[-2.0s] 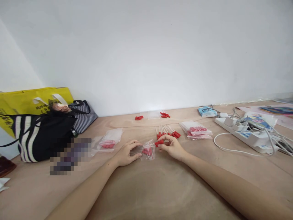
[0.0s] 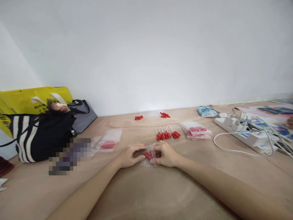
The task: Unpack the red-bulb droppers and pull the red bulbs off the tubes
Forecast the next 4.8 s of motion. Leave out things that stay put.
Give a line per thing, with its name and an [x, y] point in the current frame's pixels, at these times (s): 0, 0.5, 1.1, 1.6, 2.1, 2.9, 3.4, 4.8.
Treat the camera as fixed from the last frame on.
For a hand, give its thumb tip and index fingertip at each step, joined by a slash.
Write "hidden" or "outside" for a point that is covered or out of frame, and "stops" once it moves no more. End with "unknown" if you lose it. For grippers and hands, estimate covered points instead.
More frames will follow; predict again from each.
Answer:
clear zip bag: [144, 156] [145, 157] [144, 156] [140, 155] [141, 156] [96, 143] hidden [99, 145]
clear zip bag: [110, 141] [110, 141] [110, 141] [110, 141] [110, 141] [110, 141] [111, 138] [142, 141]
bunch of red-bulb droppers: [147, 156] [149, 154] [171, 134] [173, 132] [172, 133] hidden hidden hidden
left hand: [145, 157]/[149, 149] [145, 158]/[149, 149] [140, 157]/[148, 146] [157, 162]/[158, 149] [141, 151]/[142, 143] [113, 135]/[111, 134] [108, 148]/[110, 148] [149, 148]/[148, 149]
right hand: [150, 163]/[151, 158] [151, 162]/[155, 156] [175, 133]/[174, 130] [173, 132]/[170, 130] [172, 137]/[170, 136] [173, 136]/[171, 136] [171, 138]/[169, 138] [154, 149]/[151, 148]

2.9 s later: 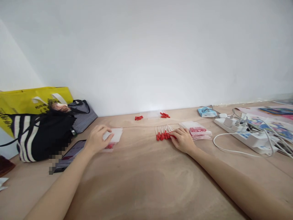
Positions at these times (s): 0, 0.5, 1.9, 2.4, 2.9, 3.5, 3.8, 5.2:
clear zip bag: [111, 140] [111, 138] [141, 141] [140, 140] [140, 142] [141, 151] [143, 152] [143, 152]
left hand: [112, 135]/[111, 134] [108, 148]/[110, 148] [148, 148]/[148, 150] [147, 145]/[147, 148] [143, 142]/[142, 144] [148, 147]/[148, 149] [142, 156]/[144, 145] [144, 155]/[146, 147]
right hand: [172, 137]/[170, 136] [170, 138]/[168, 138] [154, 149]/[150, 149] [150, 145]/[149, 148] [147, 151]/[147, 152] [152, 145]/[151, 147] [151, 148]/[151, 144] [147, 160]/[147, 151]

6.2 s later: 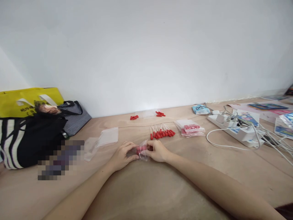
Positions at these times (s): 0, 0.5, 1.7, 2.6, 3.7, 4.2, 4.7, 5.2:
bunch of red-bulb droppers: [142, 149] [144, 148] [153, 149] [156, 145] [150, 134] stops
left hand: [139, 157]/[140, 149] [138, 151]/[140, 149] [138, 152]/[140, 150] [138, 152]/[141, 149] [144, 134]/[145, 133] [149, 131]/[149, 130] [140, 138]/[141, 138] [140, 158]/[144, 147]
right hand: [142, 154]/[142, 152] [143, 152]/[142, 149] [153, 153]/[150, 146] [157, 148]/[155, 144] [152, 131]/[148, 131] [152, 131]/[150, 130] [157, 144]/[156, 145] [145, 159]/[144, 153]

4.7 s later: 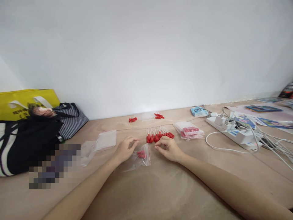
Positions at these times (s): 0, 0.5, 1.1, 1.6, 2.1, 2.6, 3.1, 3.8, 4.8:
clear zip bag: [137, 158] [138, 160] [141, 163] [140, 162] [139, 160] [134, 165] [131, 171] [130, 169] hidden
bunch of red-bulb droppers: [140, 155] [143, 157] [151, 156] [153, 155] [157, 154] [173, 125] [162, 134] [163, 133] hidden
left hand: [139, 141]/[140, 141] [139, 162]/[143, 150] [140, 166]/[143, 149] [140, 166]/[144, 152] [138, 166]/[142, 152] [132, 158]/[132, 159] [131, 158]/[129, 150] [132, 158]/[129, 151] unknown
right hand: [157, 147]/[155, 148] [144, 164]/[144, 157] [154, 160]/[151, 158] [154, 158]/[153, 157] [160, 158]/[159, 157] [174, 127]/[174, 126] [159, 133]/[155, 134] [161, 132]/[159, 133] [173, 130]/[172, 128]

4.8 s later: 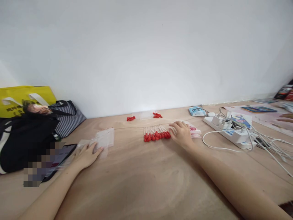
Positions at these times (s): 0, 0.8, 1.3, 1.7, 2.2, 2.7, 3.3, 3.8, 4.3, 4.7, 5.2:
clear zip bag: [187, 126] [183, 128] [160, 136] [144, 159] [143, 161] [140, 162] [141, 161] [139, 160] [138, 158] [138, 159] [137, 162]
bunch of red-bulb droppers: hidden hidden [166, 132] [146, 157] [146, 160] hidden hidden hidden hidden hidden hidden
right hand: [170, 130]/[169, 128] [184, 126]/[182, 129] [175, 122]/[170, 128] [149, 147]/[148, 148] [155, 158]/[155, 147] [155, 158]/[154, 146] [155, 158]/[155, 147] [154, 157]/[151, 157] [152, 157]/[150, 158] [152, 155]/[154, 159] [150, 160]/[153, 162]

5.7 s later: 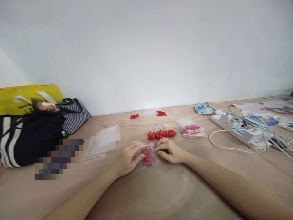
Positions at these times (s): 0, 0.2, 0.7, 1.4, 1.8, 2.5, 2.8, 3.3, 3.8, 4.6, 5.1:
bunch of red-bulb droppers: [146, 156] [146, 157] [146, 157] [147, 155] [151, 153] [152, 154] [155, 153] [159, 152] [176, 136] [145, 138] [145, 133]
left hand: [143, 155]/[147, 148] [139, 166]/[144, 151] [140, 163]/[144, 150] [140, 162]/[144, 152] [140, 161]/[144, 152] [140, 160]/[144, 152] [140, 159]/[143, 152] [140, 159]/[144, 151] [139, 156]/[143, 149] [145, 132]/[146, 133] [148, 130]/[145, 130]
right hand: [158, 153]/[154, 154] [154, 154]/[153, 154] [151, 160]/[147, 153] [149, 159]/[145, 157] [155, 159]/[150, 152] [157, 154]/[154, 145] [160, 160]/[157, 151] [165, 158]/[161, 153] [181, 135]/[180, 134] [149, 147]/[145, 138] [162, 148]/[161, 149]

